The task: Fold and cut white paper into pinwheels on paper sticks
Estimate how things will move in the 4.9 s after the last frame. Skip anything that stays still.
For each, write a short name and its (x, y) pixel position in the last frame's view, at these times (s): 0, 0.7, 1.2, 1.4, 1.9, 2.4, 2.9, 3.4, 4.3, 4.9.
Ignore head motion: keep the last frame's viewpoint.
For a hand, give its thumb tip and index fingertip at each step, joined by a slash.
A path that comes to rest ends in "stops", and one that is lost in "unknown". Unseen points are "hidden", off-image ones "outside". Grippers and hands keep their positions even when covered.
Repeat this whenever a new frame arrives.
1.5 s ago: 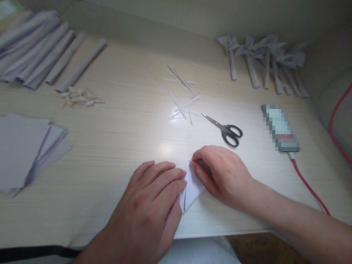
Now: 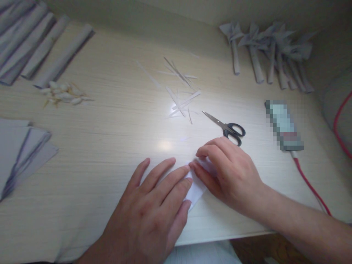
folded white paper triangle: (196, 185) (199, 178) (199, 179) (200, 180) (199, 178) (198, 177) (198, 150) (220, 109) (204, 110) (196, 105)
left hand: (186, 200)/(194, 182) (190, 211)/(191, 186) (188, 226)/(193, 187) (176, 219)/(193, 188) (178, 210)/(191, 188) (177, 212)/(189, 187) (171, 175)/(130, 124) (191, 32)/(204, 95) (199, 111)/(194, 110) (190, 112)/(184, 123)
right hand: (199, 163)/(200, 160) (201, 240)/(209, 180) (195, 261)/(196, 198) outside/(186, 214) (219, 181)/(219, 164) (215, 176)/(207, 168) (217, 155)/(215, 154) (243, 123)/(232, 121) (223, 128)/(221, 143) (248, 126)/(248, 127)

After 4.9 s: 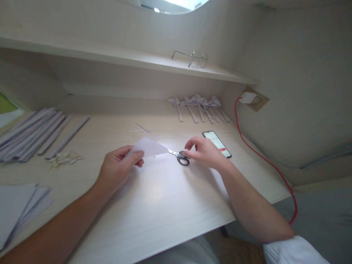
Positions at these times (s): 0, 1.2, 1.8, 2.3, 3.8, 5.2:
folded white paper triangle: (147, 148) (132, 146) (133, 147) (135, 147) (135, 148) (142, 155)
black-handled scissors: (179, 155) (178, 154) (174, 163) (173, 165) stops
left hand: (144, 153)/(143, 159) (129, 152)/(128, 157) (130, 153)/(127, 161) (131, 154)/(128, 160) (132, 153)/(128, 163) (136, 157)/(133, 168)
right hand: (185, 152)/(186, 152) (174, 167)/(181, 163) (168, 179)/(174, 173) (167, 181)/(175, 173) (168, 179)/(176, 173) (164, 180)/(174, 175)

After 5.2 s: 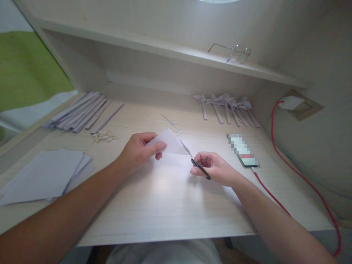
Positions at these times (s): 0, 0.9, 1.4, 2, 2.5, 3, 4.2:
folded white paper triangle: (171, 144) (173, 145) (173, 145) (176, 150) (175, 150) (176, 152) (178, 157)
left hand: (165, 145)/(161, 154) (168, 147)/(162, 157) (168, 143)/(163, 155) (171, 148)/(165, 159) (170, 148)/(168, 158) (172, 150)/(169, 160) (175, 156)/(173, 163)

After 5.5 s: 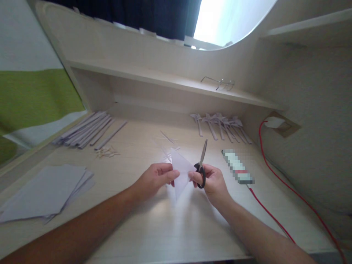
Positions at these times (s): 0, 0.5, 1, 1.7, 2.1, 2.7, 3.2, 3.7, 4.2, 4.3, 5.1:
folded white paper triangle: (180, 170) (167, 161) (168, 161) (166, 159) (167, 158) (166, 158) (166, 158) (165, 160) (165, 158) (165, 158) (169, 167)
black-handled scissors: (201, 166) (191, 174) (187, 180) stops
left hand: (182, 173)/(182, 182) (171, 165)/(168, 172) (169, 170)/(168, 175) (171, 163)/(163, 174) (171, 166)/(165, 174) (171, 164)/(162, 175) (171, 165)/(163, 174) (172, 165)/(164, 174) (172, 162)/(164, 173) (172, 162)/(164, 173) (175, 170)/(171, 179)
right hand: (188, 174)/(192, 179) (184, 183)/(190, 187) (180, 192)/(188, 191) (180, 195)/(186, 196) (181, 195)/(188, 196) (181, 196)/(186, 195) (181, 195)/(187, 196) (181, 193)/(188, 197) stops

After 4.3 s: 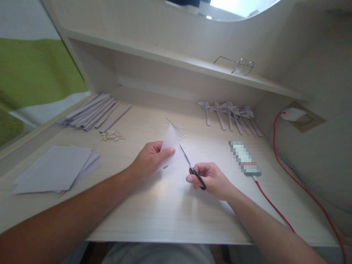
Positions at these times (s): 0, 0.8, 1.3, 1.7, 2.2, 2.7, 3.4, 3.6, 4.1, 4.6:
folded white paper triangle: (171, 145) (175, 155) (175, 155) (177, 159) (176, 163) (176, 165) (177, 168) (178, 170) (178, 171) (178, 173)
left hand: (178, 150)/(169, 160) (181, 158)/(176, 166) (182, 157)/(176, 166) (183, 163)/(179, 171) (182, 156)/(179, 165) (182, 157)/(178, 167) (183, 162)/(180, 171) (185, 164)/(183, 173) (186, 164)/(183, 173) (188, 168)/(181, 177)

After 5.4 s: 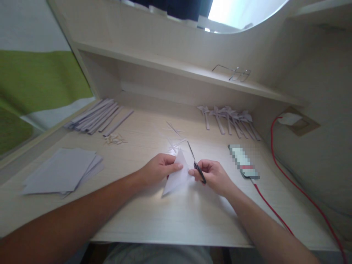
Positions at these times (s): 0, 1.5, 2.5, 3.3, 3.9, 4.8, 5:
folded white paper triangle: (179, 173) (187, 155) (191, 158) (191, 177) (194, 170) (190, 159) (191, 158)
black-handled scissors: (196, 164) (209, 157) (209, 157) (209, 157) (209, 157) hidden hidden
left hand: (186, 167)/(183, 174) (178, 150)/(180, 154) (178, 170)/(186, 170) (178, 175)/(185, 175) (180, 172)/(187, 168) (180, 166)/(177, 166) (181, 167)/(178, 166)
right hand: (189, 171)/(196, 177) (196, 165)/(198, 165) (203, 170)/(198, 166) (198, 181)/(197, 176) (197, 175)/(195, 170) (199, 165)/(202, 164) (199, 165)/(205, 161)

